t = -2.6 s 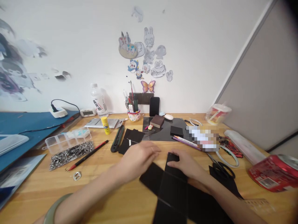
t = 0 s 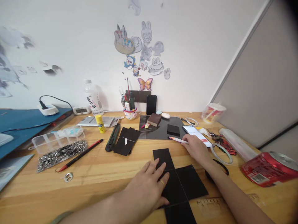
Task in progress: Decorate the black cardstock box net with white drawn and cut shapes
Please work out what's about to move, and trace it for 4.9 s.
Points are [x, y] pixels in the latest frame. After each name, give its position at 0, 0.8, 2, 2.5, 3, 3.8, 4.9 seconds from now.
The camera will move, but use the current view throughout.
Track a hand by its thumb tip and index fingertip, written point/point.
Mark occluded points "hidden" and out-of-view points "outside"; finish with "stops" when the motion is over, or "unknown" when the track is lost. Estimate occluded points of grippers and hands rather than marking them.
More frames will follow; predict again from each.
black cardstock box net: [174, 187] [177, 182] [170, 177] [166, 173] [168, 174] [170, 176] [167, 171]
white marker with orange ends: [181, 141] [175, 141] [185, 152] [171, 144] [182, 149] [177, 149] outside
left hand: [170, 202]/[169, 174] [177, 203]/[168, 170] unknown
right hand: [184, 141]/[183, 142] [168, 138]/[172, 145] [183, 150]/[181, 146] [173, 143]/[169, 140] [182, 147]/[180, 145] [172, 150]/[172, 147] outside

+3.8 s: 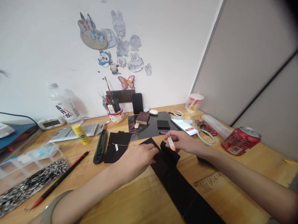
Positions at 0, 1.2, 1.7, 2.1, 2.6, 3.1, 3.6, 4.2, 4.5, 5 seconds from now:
black cardstock box net: [169, 171] [165, 167] [164, 169] [166, 181] [170, 165] [170, 167] [170, 167] [173, 167] stops
white marker with orange ends: [171, 143] [201, 211] [195, 188] [191, 172] [187, 154] [178, 144] [175, 144] [172, 145] [172, 145] [175, 145]
left hand: [154, 159]/[158, 155] [146, 140]/[149, 132] [151, 136]/[150, 132] [154, 150]/[157, 143] [162, 152]/[168, 151] [162, 159]/[166, 157] [157, 151]/[154, 161] [140, 167]/[145, 162] [138, 189]/[142, 171] [142, 180]/[151, 180]
right hand: [166, 145]/[166, 142] outside unknown

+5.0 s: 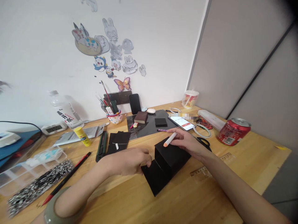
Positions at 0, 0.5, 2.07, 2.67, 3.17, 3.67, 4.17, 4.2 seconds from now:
white marker with orange ends: [170, 139] [170, 141] [194, 145] [194, 144] [193, 154] [179, 163] stops
left hand: [141, 172]/[149, 172] [158, 158]/[153, 153] [153, 162]/[159, 151] [155, 161]/[161, 153] [158, 158]/[163, 153] [160, 162]/[164, 152] [162, 164]/[169, 149] [161, 164]/[170, 149]
right hand: [170, 141]/[166, 132] [171, 143]/[166, 133] [192, 144]/[196, 143] [185, 141]/[185, 143] [185, 150]/[184, 145] [166, 175]/[176, 154] [169, 171]/[177, 151] [171, 169]/[179, 149]

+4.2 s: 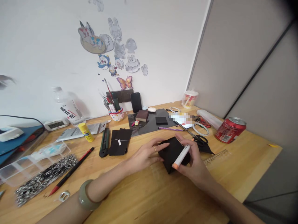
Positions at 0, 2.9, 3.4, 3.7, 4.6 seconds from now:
black cardstock box net: [173, 154] [168, 162] [168, 161] stops
white marker with orange ends: [182, 156] hidden hidden [224, 184] [188, 147]
left hand: [163, 158]/[171, 144] [157, 174]/[166, 156] [164, 176]/[161, 156] [149, 138]/[146, 133] [143, 163]/[148, 153]

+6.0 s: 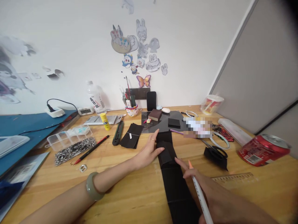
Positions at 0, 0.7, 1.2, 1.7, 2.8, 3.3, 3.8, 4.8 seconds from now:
black cardstock box net: [170, 165] [172, 167] [175, 165] [181, 166] [178, 158] [175, 156] [178, 157] [176, 155]
white marker with orange ends: [200, 194] [197, 166] [220, 210] [223, 207] [205, 185] [188, 172] [191, 166] [188, 153]
left hand: [163, 148]/[159, 129] [159, 149]/[172, 144] [162, 144]/[160, 147] [162, 152]/[159, 156] [164, 160]/[168, 148] [166, 163]/[164, 136] [178, 183]/[167, 142] [179, 173]/[163, 138]
right hand: outside/[184, 181] [189, 159]/[193, 158] [208, 211]/[200, 210] [203, 186]/[206, 186] [188, 170]/[188, 164] [180, 166]/[186, 157] [181, 161]/[190, 152] [183, 150]/[185, 142]

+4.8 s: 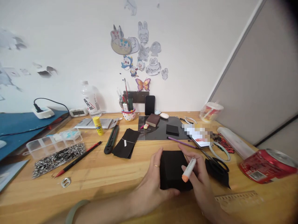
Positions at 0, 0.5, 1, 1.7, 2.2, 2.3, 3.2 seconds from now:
black cardstock box net: [175, 170] [176, 172] [168, 161] [169, 158] [173, 173] [173, 175] [177, 194]
white marker with orange ends: [189, 169] [192, 166] [192, 149] [210, 150] [202, 149] [201, 149] [189, 157]
left hand: [178, 193]/[161, 148] [182, 198]/[161, 150] [168, 165]/[159, 141] [166, 172]/[158, 137] [166, 195]/[168, 149] [163, 181]/[168, 150] [168, 217]/[162, 191]
right hand: [183, 164]/[185, 156] [188, 163]/[187, 158] [189, 145]/[184, 140] [204, 145]/[195, 143] [196, 145]/[193, 148] [195, 146]/[192, 149] [175, 150]/[175, 160]

